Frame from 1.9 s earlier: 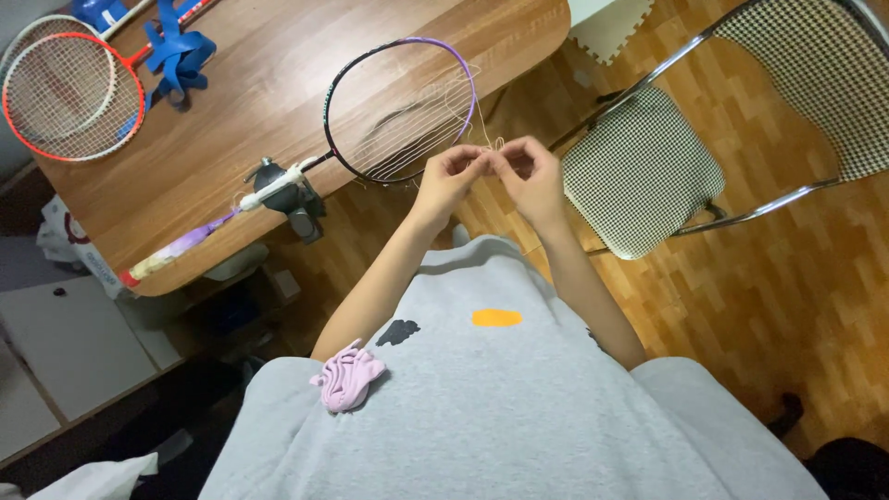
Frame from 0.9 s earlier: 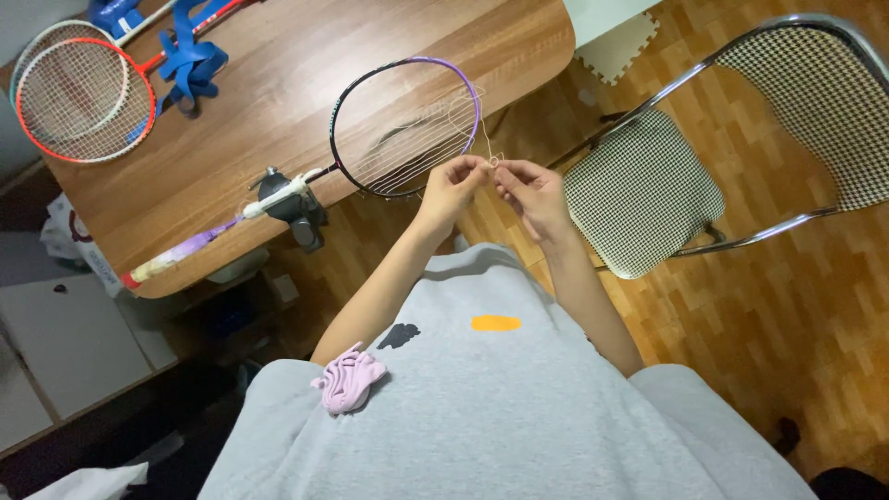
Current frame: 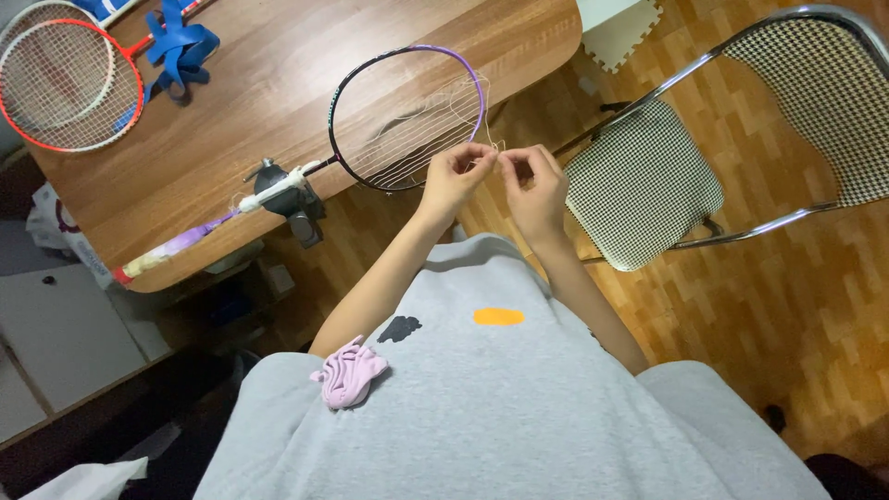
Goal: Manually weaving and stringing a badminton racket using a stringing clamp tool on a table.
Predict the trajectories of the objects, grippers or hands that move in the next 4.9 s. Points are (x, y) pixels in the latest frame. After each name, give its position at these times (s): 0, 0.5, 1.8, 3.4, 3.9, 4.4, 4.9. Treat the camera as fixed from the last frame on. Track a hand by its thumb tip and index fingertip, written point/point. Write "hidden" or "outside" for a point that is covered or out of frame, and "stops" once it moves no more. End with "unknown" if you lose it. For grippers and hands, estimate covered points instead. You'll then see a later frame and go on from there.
thin cream racket string: (492, 139) (496, 141) (526, 116) (348, 277) (242, 321) (379, 207) (379, 186)
left hand: (493, 157)/(497, 156) (493, 161)/(494, 159) (365, 170)/(368, 167) (325, 316)/(345, 303) (174, 431)/(183, 429) (277, 277)/(273, 252) (326, 154)/(322, 150)
right hand: (500, 160)/(503, 156) (508, 152)/(506, 149) (542, 140)/(533, 146) (381, 403)/(377, 410) (337, 149)/(322, 170) (382, 150)/(382, 169) (399, 179)/(404, 202)

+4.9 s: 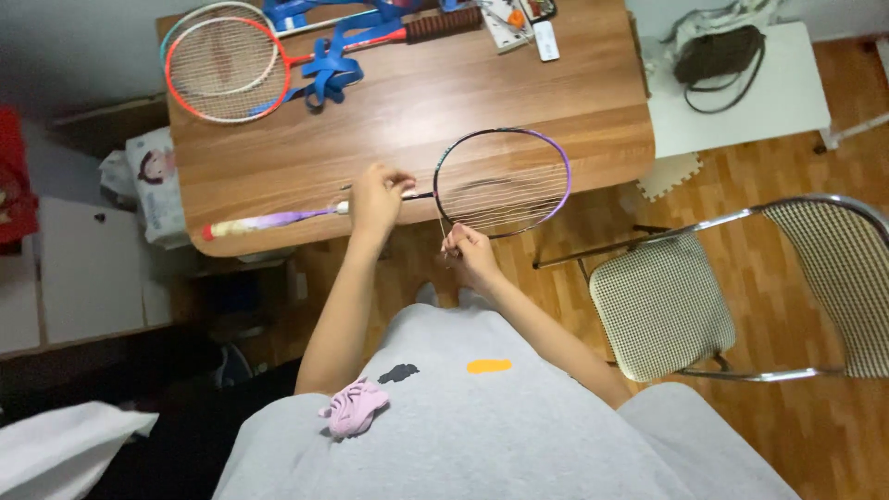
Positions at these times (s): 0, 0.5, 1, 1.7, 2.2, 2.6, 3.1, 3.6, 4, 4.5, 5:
left hand: (411, 182)/(408, 178) (426, 160)/(425, 163) (428, 177)/(427, 177) stops

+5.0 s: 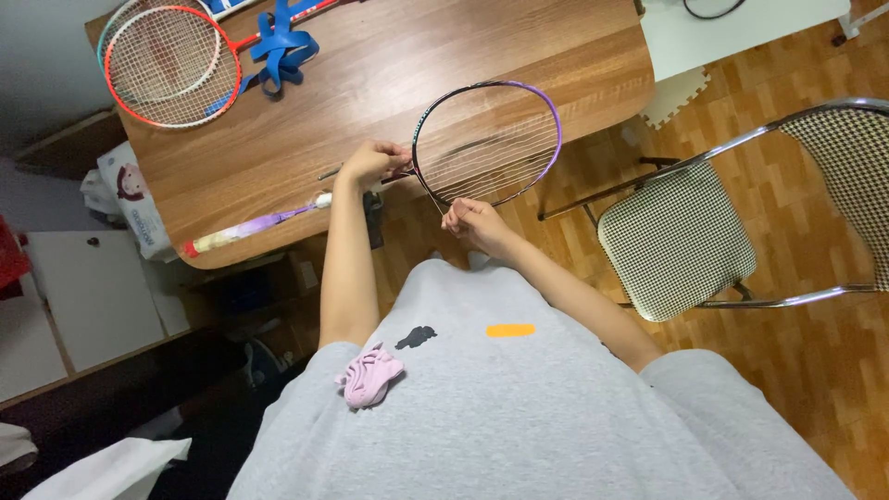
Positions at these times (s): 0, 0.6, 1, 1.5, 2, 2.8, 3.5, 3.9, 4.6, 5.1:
left hand: (407, 157)/(409, 159) (405, 157)/(409, 159) (406, 157)/(408, 159) (408, 156)/(410, 154) (406, 156)/(408, 156) (411, 148)/(407, 134) (413, 155)/(415, 155) (406, 160)/(422, 155) (412, 154)/(420, 154) (428, 134)/(430, 133)

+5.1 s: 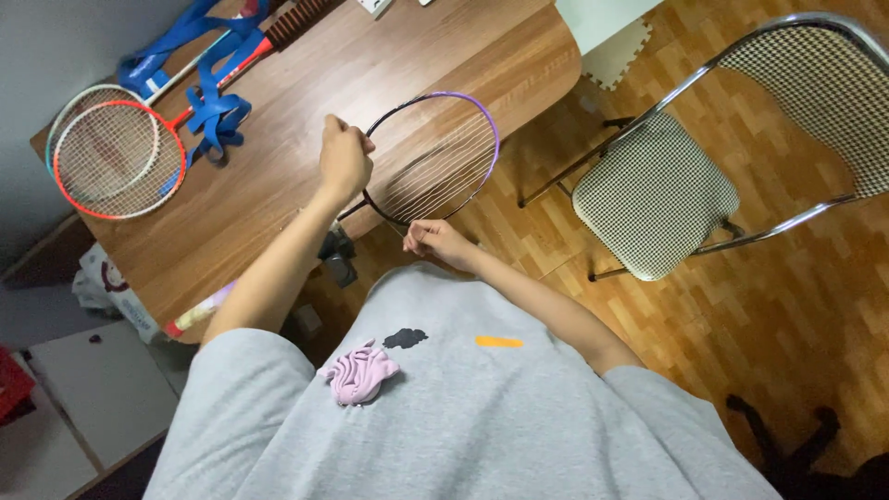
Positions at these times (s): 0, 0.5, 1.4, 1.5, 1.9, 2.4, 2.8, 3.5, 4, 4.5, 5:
thin cream racket string: (393, 226) (439, 176) (445, 174) (446, 175) (437, 164) (449, 137) (463, 120) (463, 121) (471, 125) stops
left hand: (369, 162)/(371, 160) (460, 102)/(462, 106) (453, 125)/(471, 109) (455, 122)/(470, 109) (448, 124)/(444, 115) (449, 126)/(444, 111) (461, 108)/(455, 99) (467, 98)/(464, 94) (468, 112)/(466, 108) stops
right hand: (413, 227)/(416, 245) (414, 230)/(418, 249) (415, 236)/(420, 252) (415, 236)/(420, 252) (421, 266)/(418, 248) (457, 121)/(457, 117) (475, 104)/(474, 99) (485, 91)/(484, 85) (486, 121)/(483, 107) stops

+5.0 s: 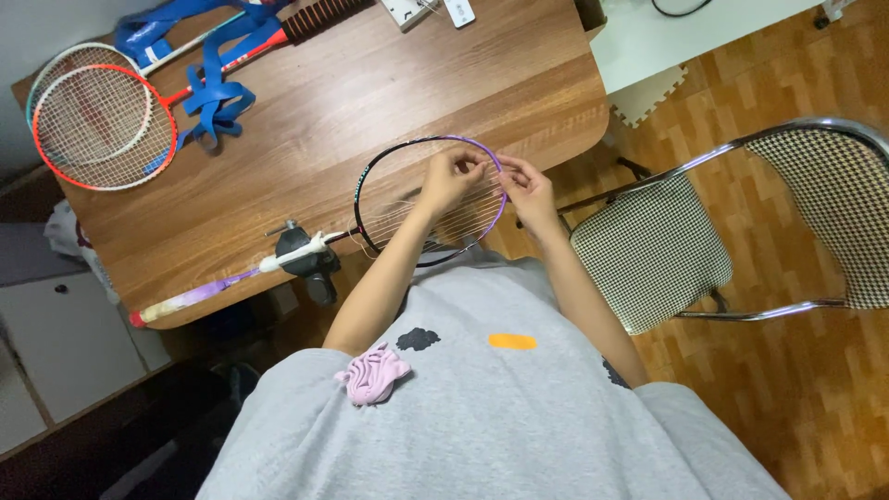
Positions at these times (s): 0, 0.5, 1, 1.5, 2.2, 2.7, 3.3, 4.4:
thin cream racket string: (486, 176) (487, 177) (488, 177) (492, 176) (509, 170) (527, 180) (541, 188) (661, 188)
left hand: (484, 167)/(484, 163) (485, 166)/(485, 162) (485, 167)/(484, 164) (487, 166)/(485, 165) (500, 177)/(485, 168) (525, 184)/(527, 184) (534, 185)/(542, 194) (528, 164)/(538, 163)
right hand: (499, 176)/(497, 157) (499, 176)/(496, 157) (500, 177)/(497, 158) (500, 175)/(498, 158) (539, 141)/(539, 158) (756, 128)/(759, 115) (580, 175)/(551, 196) (841, 215)/(859, 228)

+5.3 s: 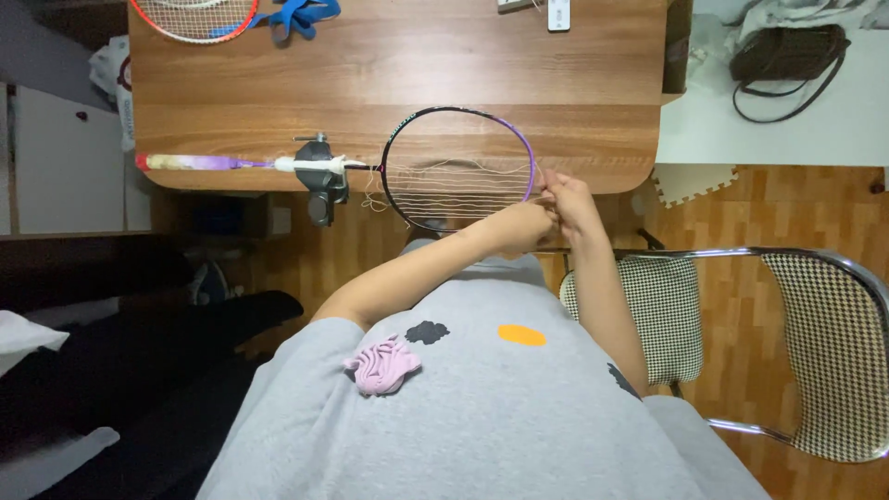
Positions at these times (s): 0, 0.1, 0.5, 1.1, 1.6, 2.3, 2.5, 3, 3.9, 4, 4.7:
thin cream racket string: (535, 169) (536, 171) (585, 178) (561, 200) (670, 230) (651, 201) (586, 183) (646, 195) (702, 226) (645, 206) (677, 235)
left hand: (535, 240)/(537, 239) (536, 241)/(537, 241) (566, 244)/(563, 242) (584, 331)/(602, 346) (569, 168)/(579, 169) (577, 169)/(589, 162) (612, 261)/(642, 263) (549, 173)/(558, 182) (565, 159)/(582, 162) (577, 216)/(609, 213) (566, 167)/(578, 167)
right hand: (546, 177)/(539, 186) (549, 179)/(545, 185) (620, 204)/(624, 208) (635, 231)/(622, 237) (655, 233)/(657, 217) outside (697, 233)/(673, 227) (784, 265)/(788, 280) (882, 354)/(839, 338) (742, 258)/(719, 250) outside/(875, 337)

